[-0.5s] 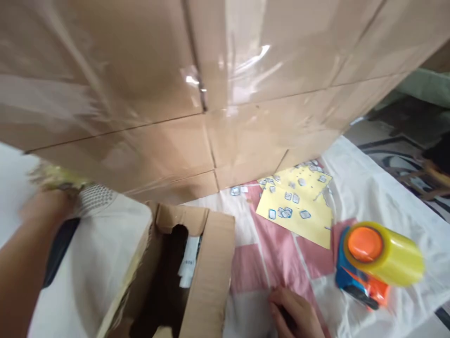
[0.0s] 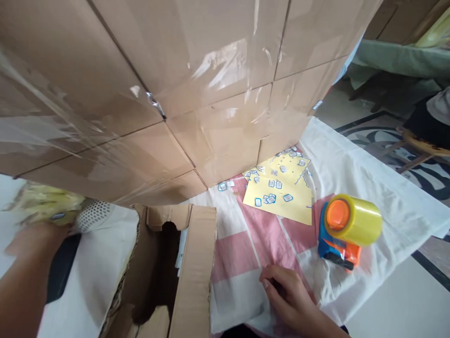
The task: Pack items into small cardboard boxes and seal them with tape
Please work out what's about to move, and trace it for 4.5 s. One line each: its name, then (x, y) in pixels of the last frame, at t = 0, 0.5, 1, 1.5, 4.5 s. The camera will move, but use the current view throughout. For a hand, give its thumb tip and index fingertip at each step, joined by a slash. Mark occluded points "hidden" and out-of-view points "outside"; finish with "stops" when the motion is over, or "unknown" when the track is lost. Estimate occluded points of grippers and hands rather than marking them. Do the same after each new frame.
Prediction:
right hand: (265, 280)/(264, 291) (264, 281)/(261, 288) (185, 289)/(165, 274) unknown

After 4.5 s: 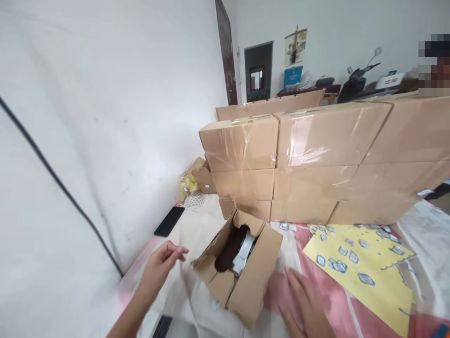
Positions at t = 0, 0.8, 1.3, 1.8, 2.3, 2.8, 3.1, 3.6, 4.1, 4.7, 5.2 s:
small cardboard box: (238, 263) (233, 260) (238, 275) (236, 257) (237, 270) stops
blue and orange tape dispenser with yellow roll: (443, 331) (443, 331) (443, 331) (443, 331) outside outside outside outside outside outside outside
yellow sticker sheet: (360, 268) (360, 268) (360, 268) (360, 268) (360, 268) (369, 277) (387, 279) (419, 278) (416, 279) (415, 281) (420, 286)
left hand: (181, 244)/(179, 253) (224, 280)/(221, 263) (237, 301)/(244, 289) (225, 274)/(229, 278) (276, 316)/(281, 310) (342, 250)/(323, 229) (359, 254)/(331, 233) (377, 255)/(360, 238) unknown
right hand: (281, 297)/(282, 264) (252, 240)/(246, 231) (276, 292)/(269, 272) outside outside outside outside outside outside outside outside

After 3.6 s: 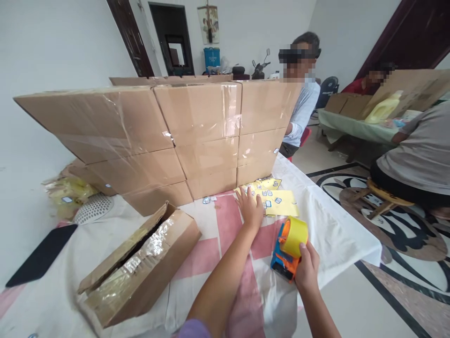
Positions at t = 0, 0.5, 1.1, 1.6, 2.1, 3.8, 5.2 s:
blue and orange tape dispenser with yellow roll: (290, 247) (289, 247) (288, 247) (289, 248) (290, 249) (249, 262) outside
yellow sticker sheet: (274, 202) (271, 203) (272, 204) (276, 206) (273, 213) (284, 248) (284, 248)
right hand: (299, 241)/(291, 235) (298, 240)/(292, 242) (299, 240)/(288, 235) (300, 241)/(289, 233) (300, 242)/(288, 234) (268, 255)/(252, 266) unknown

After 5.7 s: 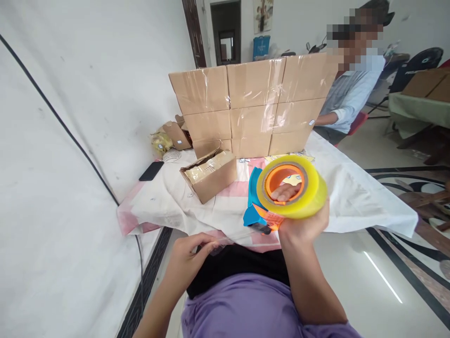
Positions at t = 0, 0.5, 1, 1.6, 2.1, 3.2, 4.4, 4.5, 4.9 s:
blue and orange tape dispenser with yellow roll: (284, 194) (278, 205) (278, 197) (284, 186) (272, 212) (267, 186) stops
strip of clear tape: (232, 239) (235, 249) (235, 248) (244, 238) (236, 238) (203, 223) (206, 165) (208, 160) (207, 170)
left hand: (215, 242)/(218, 247) (219, 245)/(222, 251) (222, 250)/(220, 260) (229, 253)/(225, 265) (219, 233)/(220, 234) (195, 214)/(193, 223) (206, 184)/(211, 171) (203, 186)/(209, 175) (200, 188)/(206, 179)
right hand: (322, 183)/(290, 195) (318, 185)/(291, 199) (314, 185)/(294, 179) (283, 184)/(280, 181) (294, 190)/(284, 189) (240, 209)/(243, 189) (219, 158)/(208, 156) (217, 155)/(204, 141) (205, 165)/(199, 152)

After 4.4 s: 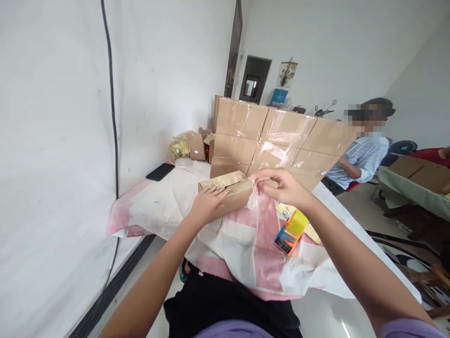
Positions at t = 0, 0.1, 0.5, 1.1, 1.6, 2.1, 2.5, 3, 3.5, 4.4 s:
small cardboard box: (226, 192) (224, 195) (229, 202) (228, 202) (228, 201) (226, 202) (227, 202) (226, 202) (227, 202) (224, 197)
strip of clear tape: (252, 192) (250, 187) (230, 192) (228, 193) (227, 190) (224, 189) (224, 189) (223, 189) (224, 189) (226, 185)
left hand: (221, 204)/(229, 192) (218, 205)/(227, 196) (216, 208)/(224, 200) (229, 206)/(237, 205) (228, 207)/(235, 207) (227, 207)/(234, 207) (227, 208)/(234, 206) (230, 215)/(236, 207) (235, 220)/(237, 204) (204, 198)/(190, 184)
right hand: (259, 188)/(248, 183) (256, 184)/(245, 167) (228, 186)/(223, 171) (228, 183)/(225, 170) (228, 179)/(225, 171) (226, 179)/(225, 175) (227, 180)/(229, 181) (222, 179)/(228, 188) (221, 180)/(225, 186) (294, 187)/(293, 189)

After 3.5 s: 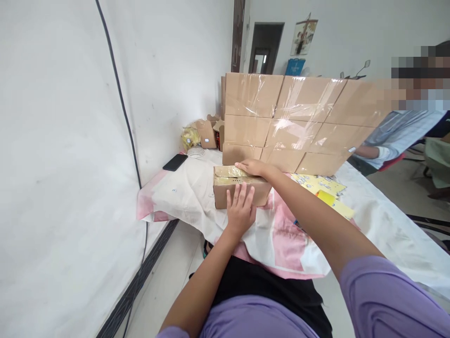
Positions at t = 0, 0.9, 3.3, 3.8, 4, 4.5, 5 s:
small cardboard box: (241, 186) (239, 182) (239, 182) (237, 179) (236, 178) (235, 174) (234, 173)
small blue-edged label sticker: hidden hidden (318, 197) (317, 189) (333, 177) (261, 191) (256, 191)
left hand: (251, 203)/(251, 187) (218, 183)/(203, 170) unknown
right hand: (234, 164)/(238, 171) (315, 167)/(314, 169) (310, 200)/(315, 200) (320, 186)/(323, 189) (333, 177)/(338, 175) (264, 190)/(261, 189) (260, 192)/(263, 184)

